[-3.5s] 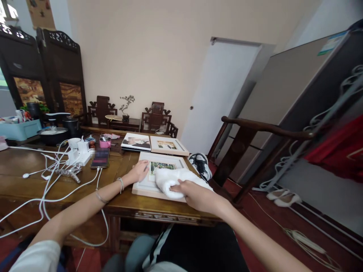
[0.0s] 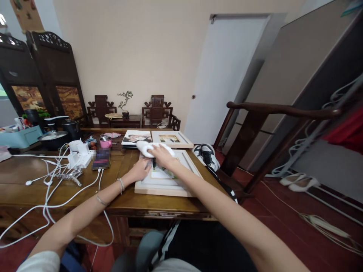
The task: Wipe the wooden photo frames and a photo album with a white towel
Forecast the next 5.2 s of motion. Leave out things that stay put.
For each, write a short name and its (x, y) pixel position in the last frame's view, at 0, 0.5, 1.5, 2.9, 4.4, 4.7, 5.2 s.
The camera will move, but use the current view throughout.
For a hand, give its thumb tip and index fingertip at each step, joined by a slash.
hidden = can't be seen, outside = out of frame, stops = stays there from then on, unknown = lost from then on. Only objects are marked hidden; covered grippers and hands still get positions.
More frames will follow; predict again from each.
white towel: (153, 149) (190, 158) (193, 175) (205, 182) (191, 169) (182, 152) (178, 167)
right hand: (159, 156)/(149, 154) (195, 167)/(186, 170) (204, 190)/(186, 186) (210, 199)/(193, 200) (192, 182)/(177, 176) (181, 161)/(169, 158) (182, 179)/(165, 175)

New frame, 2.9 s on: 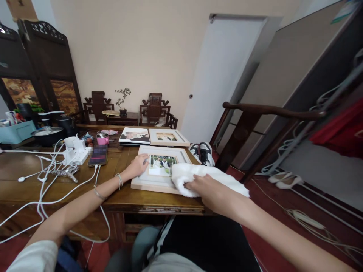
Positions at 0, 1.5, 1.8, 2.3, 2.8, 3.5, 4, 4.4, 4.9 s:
white towel: (201, 178) (187, 166) (179, 149) (175, 164) (168, 166) (161, 151) (161, 169) (204, 175) (155, 144)
left hand: (148, 162)/(151, 158) (149, 161)/(151, 157) (147, 161)/(150, 158) (148, 161)/(151, 158) (149, 158)/(153, 155) (150, 154)/(150, 147) (142, 149)/(148, 152) (150, 163)/(151, 159) (150, 163)/(151, 159)
right hand: (206, 194)/(189, 196) (189, 179)/(174, 173) (178, 159)/(166, 155) (179, 176)/(162, 172) (169, 177)/(156, 178) (154, 162)/(146, 159) (156, 185)/(149, 184) (202, 191)/(187, 188) (159, 152)/(151, 150)

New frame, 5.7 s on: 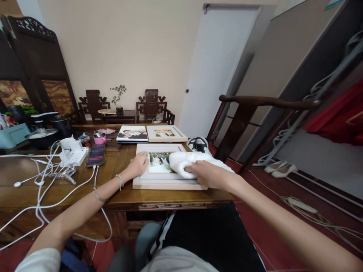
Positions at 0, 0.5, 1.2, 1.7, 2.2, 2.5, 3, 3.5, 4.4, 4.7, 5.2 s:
white towel: (196, 163) (184, 145) (189, 161) (192, 167) (181, 140) (189, 163) (183, 146) (188, 185) (174, 181) (180, 147) (175, 171)
right hand: (201, 176)/(190, 179) (183, 152)/(174, 149) (189, 176)/(173, 168) (193, 180)/(179, 181) (181, 149)/(171, 147) (192, 175)/(179, 175) (180, 158)/(169, 150) (197, 209)/(171, 201) (189, 198)/(160, 196) (183, 156)/(165, 153) (186, 185)/(164, 186)

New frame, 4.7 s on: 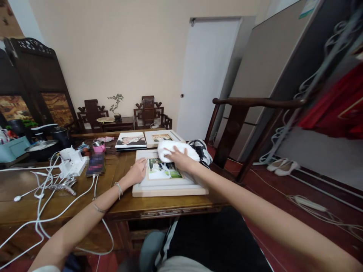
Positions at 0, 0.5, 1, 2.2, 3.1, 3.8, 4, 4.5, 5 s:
white towel: (177, 151) (173, 175) (161, 155) (199, 163) (191, 153) (187, 150) (195, 165) (184, 151) (193, 184)
left hand: (146, 166)/(148, 161) (146, 166)/(149, 160) (144, 156)/(147, 152) (149, 166)/(150, 161) stops
right hand: (181, 160)/(163, 158) (185, 189)/(163, 191) (153, 170)/(144, 166) (207, 176)/(189, 173) (193, 161)/(184, 163) (183, 155)/(175, 153) (194, 177)/(182, 174) (179, 160)/(170, 151) (207, 209)/(180, 197)

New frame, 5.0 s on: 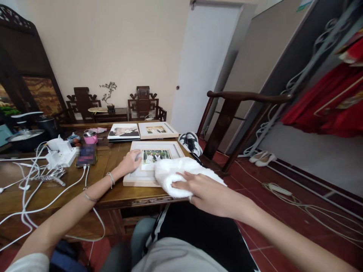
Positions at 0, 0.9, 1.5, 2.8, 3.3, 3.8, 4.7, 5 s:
white towel: (183, 174) (181, 168) (169, 143) (168, 156) (162, 157) (157, 143) (177, 147) (148, 141)
right hand: (194, 196)/(170, 186) (189, 185)/(169, 183) (170, 155)/(157, 151) (179, 173)/(161, 171) (166, 168)/(151, 170) (156, 154)/(145, 150) (176, 159)/(163, 152) (150, 150)/(140, 150)

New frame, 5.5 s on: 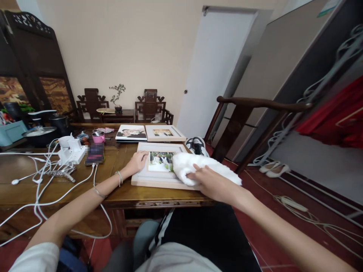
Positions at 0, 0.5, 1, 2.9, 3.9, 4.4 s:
white towel: (200, 168) (166, 168) (178, 144) (195, 183) stops
light wooden frame with green garden photo: (164, 163) (165, 163) (165, 162) (150, 111) (165, 128) (165, 127)
left hand: (146, 156)/(150, 155) (147, 153)/(150, 154) (148, 155)/(150, 151) (126, 109)/(133, 110) (151, 127)/(148, 127) (154, 127)/(149, 125)
right hand: (204, 183)/(187, 182) (169, 182)/(157, 181) (174, 152)/(165, 148) (210, 142)/(203, 150) (182, 129)/(184, 133) (185, 129)/(186, 130)

